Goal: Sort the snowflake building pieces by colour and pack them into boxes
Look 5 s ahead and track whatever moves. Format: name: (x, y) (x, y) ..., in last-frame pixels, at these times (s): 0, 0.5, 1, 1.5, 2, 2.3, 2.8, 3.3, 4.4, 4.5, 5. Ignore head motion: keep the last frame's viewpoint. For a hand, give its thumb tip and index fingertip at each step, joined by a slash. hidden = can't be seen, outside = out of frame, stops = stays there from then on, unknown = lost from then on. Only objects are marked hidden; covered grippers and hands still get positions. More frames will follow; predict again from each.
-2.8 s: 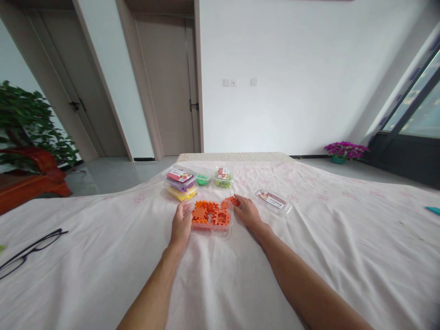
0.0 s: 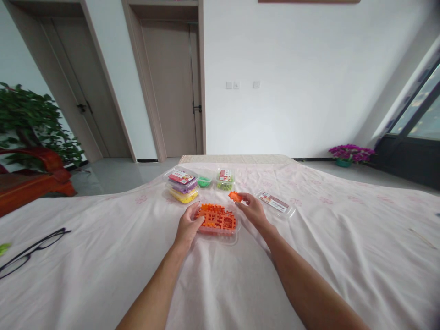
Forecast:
clear lid with label: (276, 204) (276, 204) (276, 204) (274, 202) (271, 201) (273, 200) (269, 202) (232, 207) (219, 215) stops
single orange snowflake piece: (235, 197) (226, 214) (228, 217) (228, 217) (228, 217) (228, 217) (228, 217) hidden hidden hidden hidden
left hand: (204, 217)/(200, 203) (204, 217)/(200, 203) (203, 214)/(199, 203) (195, 211)/(194, 203) (195, 211)/(195, 204) (195, 211)/(195, 204) (196, 212)/(195, 205) (192, 209)/(196, 204) (194, 212)/(194, 206) (193, 211)/(194, 206) (197, 210)/(196, 208)
right hand: (236, 201)/(236, 196) (232, 218)/(224, 209) (232, 211)/(229, 209) (269, 210)/(278, 199) (266, 205)/(268, 205) (271, 203)/(282, 197) (266, 209)/(278, 197) (242, 216)/(242, 196) (235, 210)/(236, 216) (236, 210)/(236, 216) (237, 204)/(235, 209)

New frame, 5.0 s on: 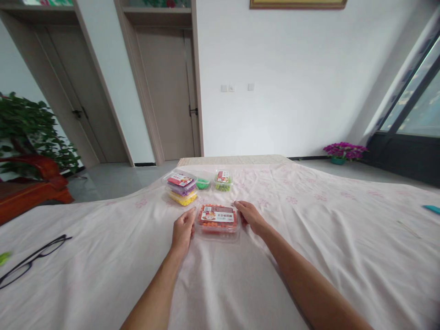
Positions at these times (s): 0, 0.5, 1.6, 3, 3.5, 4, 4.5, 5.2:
clear box of orange pieces: (219, 225) (220, 224) (231, 209) (267, 203) (267, 203) (262, 198) (263, 196) (265, 193)
clear lid with label: (219, 215) (220, 216) (231, 203) (267, 197) (267, 197) (263, 193) (264, 191) (266, 189)
left hand: (196, 211)/(195, 209) (199, 217)/(197, 211) (195, 216)/(195, 210) (204, 232)/(208, 222) (205, 239)/(207, 226) (203, 235)/(206, 225) (202, 233)/(207, 224) (203, 230)/(208, 223)
right hand: (235, 204)/(233, 209) (235, 206)/(235, 209) (248, 205)/(251, 208) (270, 232)/(266, 229) (270, 232)/(266, 229) (257, 211)/(264, 194) unknown

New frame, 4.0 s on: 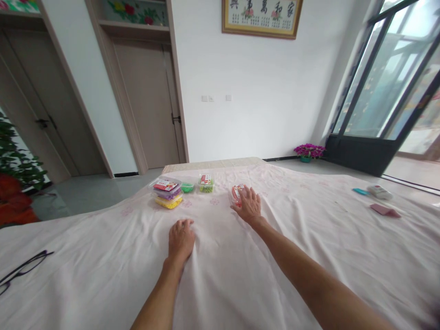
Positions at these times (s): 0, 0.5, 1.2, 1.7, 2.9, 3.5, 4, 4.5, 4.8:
clear box of orange pieces: (239, 194) (240, 192) (241, 190) (257, 187) (261, 187) (261, 187) (262, 187) (250, 179) (244, 179)
clear lid with label: (239, 190) (240, 188) (242, 187) (258, 183) (261, 184) (261, 184) (262, 184) (250, 176) (244, 175)
box of light green pieces: (206, 184) (206, 184) (206, 184) (206, 184) (212, 184) (240, 189) (242, 195) (242, 195) (240, 198)

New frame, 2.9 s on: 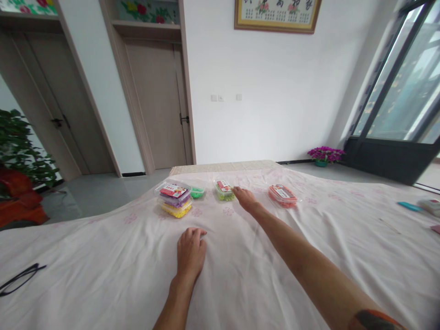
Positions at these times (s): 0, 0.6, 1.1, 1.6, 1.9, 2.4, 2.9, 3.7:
clear box of orange pieces: (283, 197) (283, 197) (283, 197) (269, 186) (264, 186) stops
clear lid with label: (283, 192) (283, 192) (283, 193) (270, 183) (264, 182) stops
box of light green pieces: (225, 191) (258, 198) (261, 205) (261, 205) (259, 209) (279, 199) (277, 196) (277, 196)
right hand: (240, 195)/(232, 191) (278, 204)/(267, 200) (290, 200)/(293, 194) (266, 191)/(266, 192) (268, 203)/(271, 207) (284, 198)/(288, 199) (270, 200)/(270, 204) (200, 192)/(202, 193)

